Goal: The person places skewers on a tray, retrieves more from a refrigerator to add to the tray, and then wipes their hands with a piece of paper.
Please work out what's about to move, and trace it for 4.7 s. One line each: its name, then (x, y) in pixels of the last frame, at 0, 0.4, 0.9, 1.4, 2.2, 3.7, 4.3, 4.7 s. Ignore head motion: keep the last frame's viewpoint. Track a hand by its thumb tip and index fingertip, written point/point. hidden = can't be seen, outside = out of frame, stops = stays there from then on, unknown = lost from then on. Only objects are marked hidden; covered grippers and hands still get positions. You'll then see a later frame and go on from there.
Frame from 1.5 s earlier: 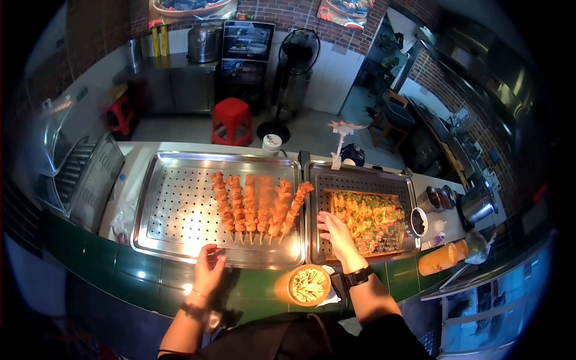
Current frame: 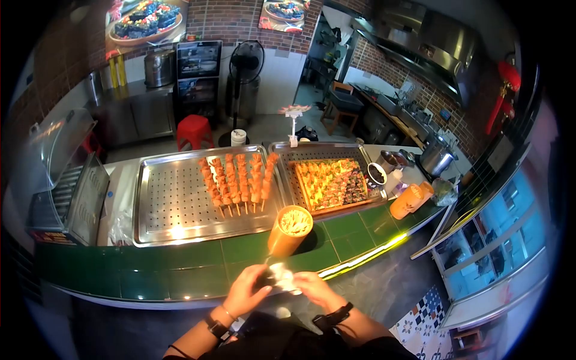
white paper napkin: (282, 277) (280, 312) (336, 335) (365, 342) (382, 321) (372, 282) (366, 282) (365, 252)
left hand: (268, 283)/(266, 266) (280, 299)/(283, 294) (328, 316)/(334, 312) (372, 331)/(374, 318) (388, 326)/(375, 329) (377, 292)/(378, 272) (373, 267)/(374, 271) (370, 242)/(377, 249)
right hand: (291, 280)/(287, 279) (280, 314)/(268, 309) (346, 356)/(337, 336) (369, 340)/(360, 334) (375, 333)/(370, 335) (377, 277)/(369, 277) (371, 281)/(366, 277) (411, 268)/(387, 263)

